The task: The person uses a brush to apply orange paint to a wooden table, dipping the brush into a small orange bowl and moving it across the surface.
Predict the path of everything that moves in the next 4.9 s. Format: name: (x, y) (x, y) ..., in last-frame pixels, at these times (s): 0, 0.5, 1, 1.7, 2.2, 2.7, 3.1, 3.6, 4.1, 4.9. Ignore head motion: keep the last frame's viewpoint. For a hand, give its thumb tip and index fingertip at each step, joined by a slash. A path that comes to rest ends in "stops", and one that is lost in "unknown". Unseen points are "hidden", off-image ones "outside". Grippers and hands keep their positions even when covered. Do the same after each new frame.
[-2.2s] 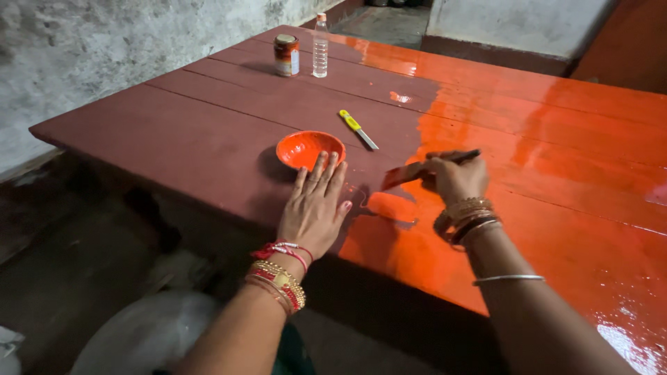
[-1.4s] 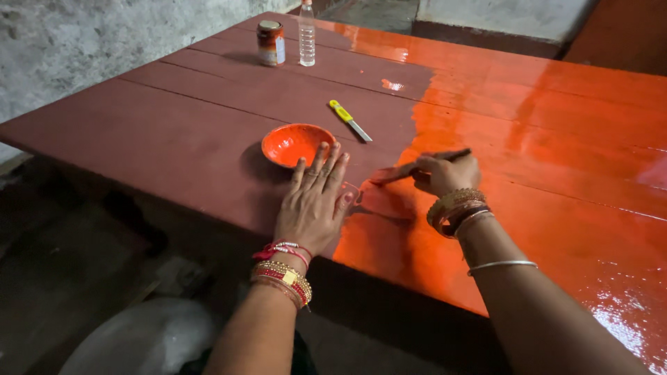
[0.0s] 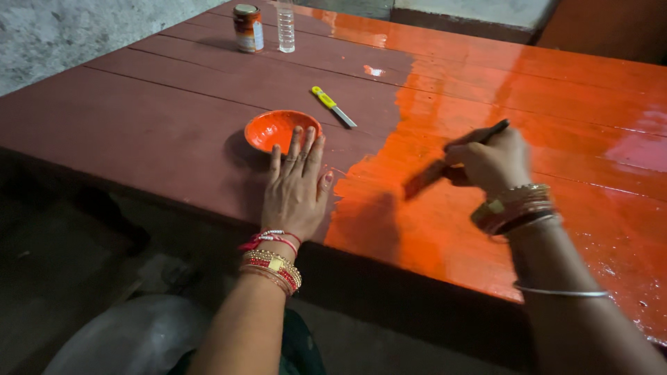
paintbrush with dark handle: (450, 162) (457, 151) (438, 143) (439, 138) (394, 132) (450, 131) (403, 117) (425, 137) (375, 126) (407, 113)
left hand: (330, 174)/(318, 130) (330, 172)/(318, 128) (334, 175)/(328, 132) (345, 172)/(339, 129) (344, 171)/(334, 128) (342, 169)/(330, 127) (340, 170)/(325, 125) (338, 168)/(322, 124) (331, 169)/(314, 122) (327, 170)/(309, 127)
right hand: (446, 150)/(447, 150) (456, 136)/(460, 139) (442, 123)/(444, 133) (443, 120)/(449, 126) (404, 119)/(403, 120) (455, 116)/(464, 120) (409, 91)/(410, 111) (433, 123)/(436, 134) (378, 109)/(390, 123) (407, 93)/(418, 106)

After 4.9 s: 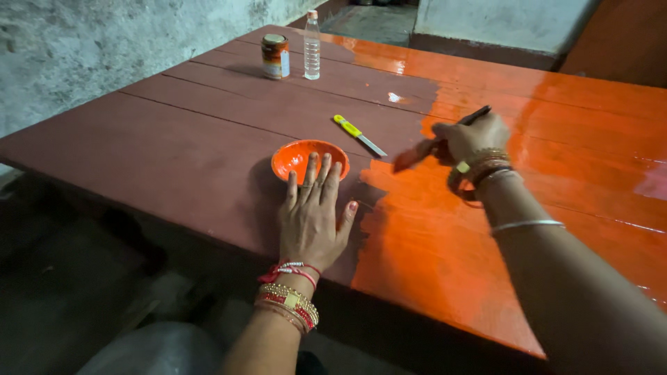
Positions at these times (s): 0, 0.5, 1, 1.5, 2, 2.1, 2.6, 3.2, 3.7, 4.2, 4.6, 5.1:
paintbrush with dark handle: (436, 144) (410, 161) (449, 133) (408, 155) (497, 148) (472, 134) (403, 101) (428, 109) (438, 96) (405, 128) (396, 162) (407, 164)
right hand: (436, 124)/(446, 137) (417, 147)/(423, 157) (454, 117)/(462, 130) (417, 137)/(423, 150) (501, 133)/(510, 146) (477, 116)/(482, 128) (391, 73)/(404, 85) (384, 145)/(388, 134) (390, 120)/(398, 113) (410, 115)/(411, 126) (400, 153)/(402, 164) (413, 151)/(414, 159)

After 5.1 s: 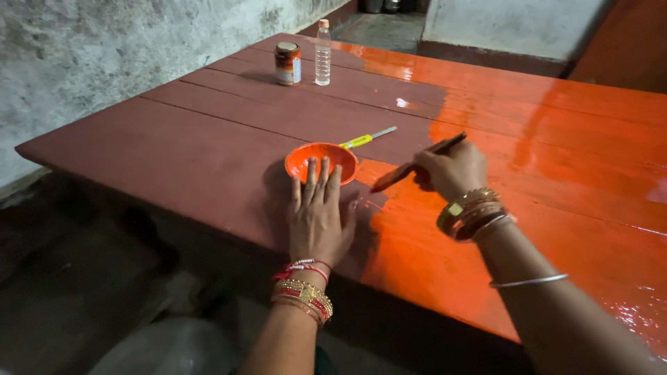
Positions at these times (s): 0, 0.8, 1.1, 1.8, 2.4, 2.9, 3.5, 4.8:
paintbrush with dark handle: (414, 166) (423, 196) (431, 190) (396, 183) (446, 170) (354, 152) (398, 176) (415, 142)
small orange bowl: (321, 165) (321, 165) (321, 165) (325, 171) (328, 170) (291, 163) (274, 162) (274, 162)
left hand: (354, 200)/(334, 163) (342, 225)/(316, 177) (323, 194)/(301, 154) (325, 187)/(293, 148) (334, 207)/(310, 150) (330, 208)/(296, 154) stops
right hand: (420, 153)/(421, 161) (433, 185)/(431, 195) (444, 172)/(439, 182) (400, 176)/(401, 185) (454, 158)/(453, 166) (358, 139)/(359, 147) (405, 162)/(405, 171) (419, 127)/(422, 138)

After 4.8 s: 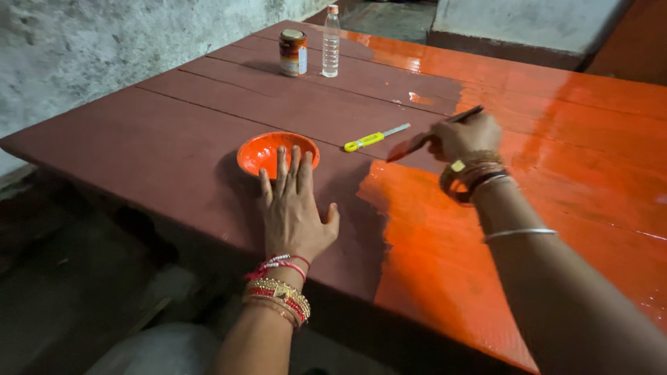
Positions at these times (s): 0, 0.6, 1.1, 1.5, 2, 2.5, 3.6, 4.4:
paintbrush with dark handle: (429, 136) (462, 149) (458, 199) (398, 189) (394, 181) (387, 148) (419, 169) (401, 178)
left hand: (332, 207)/(304, 151) (331, 205)/(304, 151) (333, 210)/(303, 156) (328, 205)/(298, 159) (323, 207)/(294, 161) (320, 205)/(291, 162) stops
right hand: (435, 119)/(437, 132) (466, 138)/(473, 146) (469, 184)/(472, 193) (407, 178)/(403, 173) (397, 163)/(401, 165) (391, 135)/(395, 135) (421, 159)/(428, 165) (406, 166)/(411, 174)

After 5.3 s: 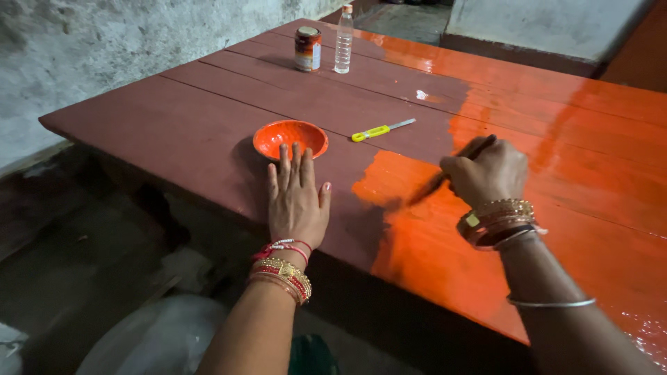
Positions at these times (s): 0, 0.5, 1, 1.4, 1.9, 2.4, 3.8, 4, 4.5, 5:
paintbrush with dark handle: (440, 178) (429, 204) (457, 203) (477, 171) (528, 188) (485, 173) (469, 204) (486, 189) (483, 211) (407, 206)
left hand: (327, 184)/(303, 147) (325, 194)/(304, 153) (335, 193)/(314, 154) (353, 186)/(335, 148) (358, 182)/(342, 146) (356, 182)/(341, 146) (329, 186)/(307, 149) (327, 186)/(304, 149) (321, 191)/(299, 152) (325, 194)/(302, 155)
right hand: (448, 161)/(452, 169) (440, 190)/(444, 195) (469, 204)/(473, 192) (485, 158)/(486, 165) (540, 177)/(547, 189) (495, 160)/(496, 170) (479, 188)/(482, 200) (495, 175)/(498, 187) (492, 194)/(495, 207) (416, 199)/(418, 202)

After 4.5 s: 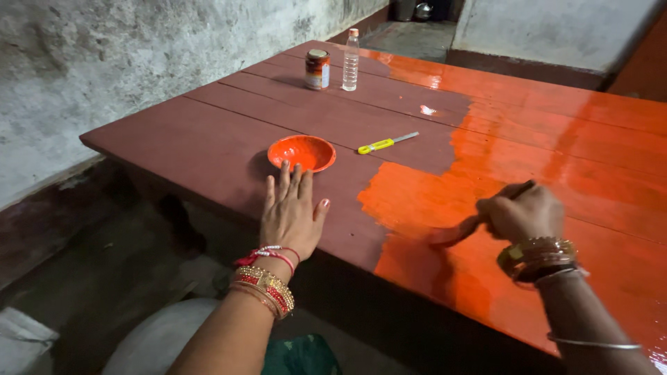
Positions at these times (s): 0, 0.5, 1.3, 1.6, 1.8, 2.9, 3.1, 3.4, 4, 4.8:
paintbrush with dark handle: (477, 219) (406, 215) (411, 212) (403, 188) (391, 207) (430, 202) (401, 214) (397, 218) (398, 205) (384, 215)
left hand: (326, 201)/(306, 166) (330, 204)/(308, 169) (322, 208)/(300, 174) (326, 208)/(305, 172) (333, 209)/(311, 173) (331, 208)/(308, 173) (335, 209)/(312, 173) (330, 210)/(308, 176) (332, 213)/(310, 179) (328, 218)/(306, 185)
right hand: (485, 203)/(488, 215) (414, 208)/(416, 212) (416, 204)/(419, 209) (409, 179)/(413, 184) (394, 198)/(398, 203) (439, 184)/(444, 198) (415, 193)/(427, 216) (409, 203)/(416, 228) (408, 188)/(409, 204) (389, 196)/(391, 211)

